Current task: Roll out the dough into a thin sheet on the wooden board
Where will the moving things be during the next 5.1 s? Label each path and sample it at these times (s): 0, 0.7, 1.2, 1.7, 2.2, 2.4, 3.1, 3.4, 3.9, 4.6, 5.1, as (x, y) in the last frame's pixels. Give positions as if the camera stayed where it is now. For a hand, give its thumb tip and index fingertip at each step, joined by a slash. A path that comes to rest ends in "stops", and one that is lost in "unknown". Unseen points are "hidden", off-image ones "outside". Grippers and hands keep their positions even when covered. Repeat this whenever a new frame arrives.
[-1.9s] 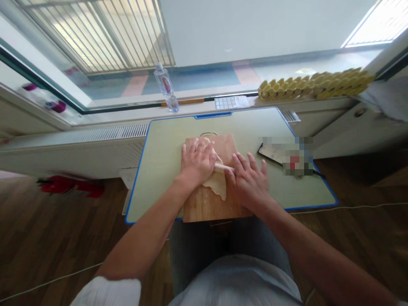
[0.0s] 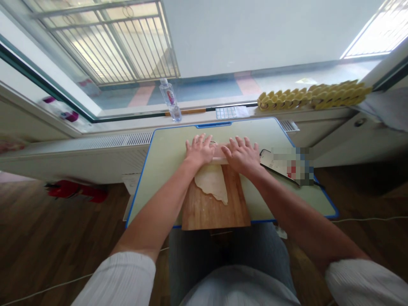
wooden rolling pin: (219, 161) (221, 172) (216, 161) (224, 172) (208, 154) (210, 157) (211, 164) (204, 161) (202, 153) stops
left hand: (216, 144)/(210, 136) (219, 172)/(208, 158) (212, 146)/(205, 138) (220, 180)/(208, 164) (201, 141)/(195, 137) (202, 145)/(198, 140) (205, 171)/(200, 161) (197, 161)/(193, 152) (191, 144)/(191, 141) (194, 143)/(191, 138) (192, 140)/(191, 138)
right hand: (223, 147)/(230, 139) (227, 172)/(232, 156) (217, 148)/(223, 139) (225, 173)/(230, 157) (205, 137)/(209, 132) (209, 142)/(212, 136) (217, 164)/(218, 155) (209, 155)/(209, 148) (204, 142)/(205, 141) stops

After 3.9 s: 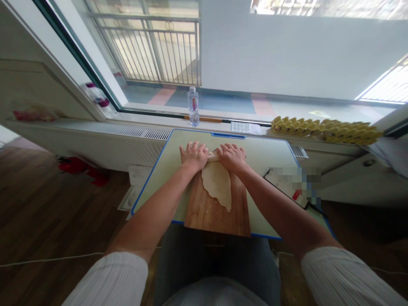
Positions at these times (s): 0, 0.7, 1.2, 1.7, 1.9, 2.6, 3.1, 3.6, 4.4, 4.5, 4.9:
wooden rolling pin: (214, 158) (214, 157) (214, 156) (222, 177) (218, 168) (223, 176) (222, 165) (223, 178) (221, 178) (225, 185) (221, 172)
left hand: (206, 148)/(206, 146) (209, 148)/(206, 143) (207, 145)/(206, 143) (210, 189)/(205, 170) (212, 170)/(207, 157) (209, 196)/(207, 179) (216, 147)/(211, 141) (213, 174)/(211, 161) (218, 170)/(215, 158) (217, 181)/(215, 166) (220, 157)/(215, 149)
right hand: (218, 149)/(219, 148) (217, 149)/(219, 146) (217, 148)/(219, 148) (226, 188)/(230, 173) (225, 170)/(230, 159) (228, 192)/(231, 178) (226, 160)/(229, 153) (225, 179)/(230, 167) (229, 175)/(234, 164) (229, 187)/(235, 172) (227, 161)/(233, 154)

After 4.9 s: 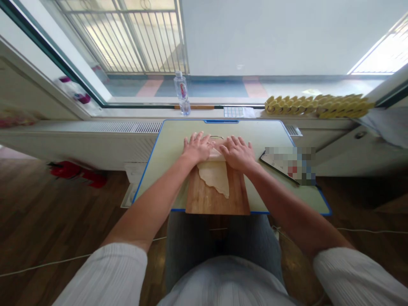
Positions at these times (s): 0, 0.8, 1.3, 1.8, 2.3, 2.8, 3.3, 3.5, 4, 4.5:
wooden rolling pin: (217, 158) (218, 157) (224, 180) (223, 175) (222, 171) (223, 187) (223, 189) (221, 183) (221, 186) (220, 182)
left hand: (214, 143)/(209, 135) (216, 148)/(211, 138) (218, 188)/(214, 171) (217, 180)/(214, 165) (218, 166)/(215, 157) (215, 202)/(213, 182) (217, 200)/(215, 184) (212, 172)/(210, 163) (213, 176)/(211, 163) (213, 170)/(211, 156)
right hand: (221, 146)/(227, 139) (223, 151)/(226, 147) (231, 189)/(233, 172) (228, 180)/(231, 166) (228, 164)/(232, 155) (234, 197)/(235, 179) (234, 193)/(235, 178) (234, 173)/(236, 161) (232, 182)/(236, 168) (231, 171)/(233, 158)

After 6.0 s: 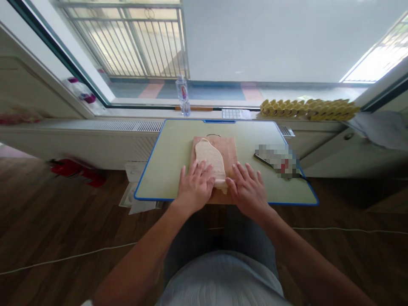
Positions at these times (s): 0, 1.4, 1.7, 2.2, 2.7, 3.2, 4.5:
wooden rolling pin: (219, 183) (220, 176) (223, 168) (228, 161) (229, 160) (229, 160) (225, 162)
left hand: (213, 177)/(212, 164) (214, 167)/(213, 158) (224, 191)/(223, 181) (228, 189)/(226, 187) (226, 188)/(225, 189) (223, 180)/(223, 179) (216, 178)/(218, 173)
right hand: (229, 179)/(232, 166) (226, 177)/(224, 170) (233, 173)/(232, 170) (238, 171)/(237, 168) (238, 171)/(238, 170) stops

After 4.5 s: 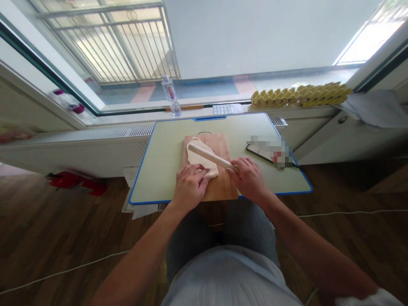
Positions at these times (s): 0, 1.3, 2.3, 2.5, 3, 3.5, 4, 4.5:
wooden rolling pin: (216, 159) (210, 173) (209, 173) (207, 164) (208, 167) (209, 173) (208, 169) (205, 158)
left hand: (207, 175)/(209, 171) (203, 163)/(204, 152) (198, 164)/(197, 155) (198, 155)/(196, 146) (199, 157)/(197, 149) (200, 170)/(197, 159) (200, 166)/(198, 156) (197, 147)/(196, 139)
right hand: (227, 169)/(229, 168) (218, 163)/(216, 155) (217, 160)/(219, 151) (215, 151)/(217, 141) (216, 154)/(219, 144) (218, 168)/(220, 155) (216, 162)/(218, 152) (211, 146)/(214, 137)

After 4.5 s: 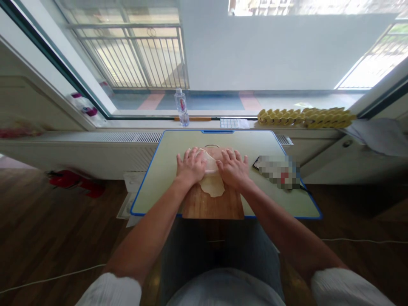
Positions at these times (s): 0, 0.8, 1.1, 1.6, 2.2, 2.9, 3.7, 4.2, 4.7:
wooden rolling pin: (212, 172) (210, 169) (214, 187) (212, 174) (215, 173) (216, 170) (219, 168) (215, 180) (221, 166)
left hand: (205, 160)/(203, 152) (205, 156)/(203, 149) (207, 190)/(204, 173) (208, 169)/(206, 160) (210, 166)/(209, 158) (214, 160)/(213, 152) (219, 154)/(217, 146) (209, 177)/(205, 161) (221, 151)/(219, 145)
right hand: (219, 161)/(222, 151) (215, 159)/(220, 150) (221, 197)/(225, 178) (218, 171)/(222, 162) (220, 171)/(225, 161) (221, 169)/(228, 159) (225, 166)/(230, 159) (218, 191)/(223, 174) (224, 163)/(230, 156)

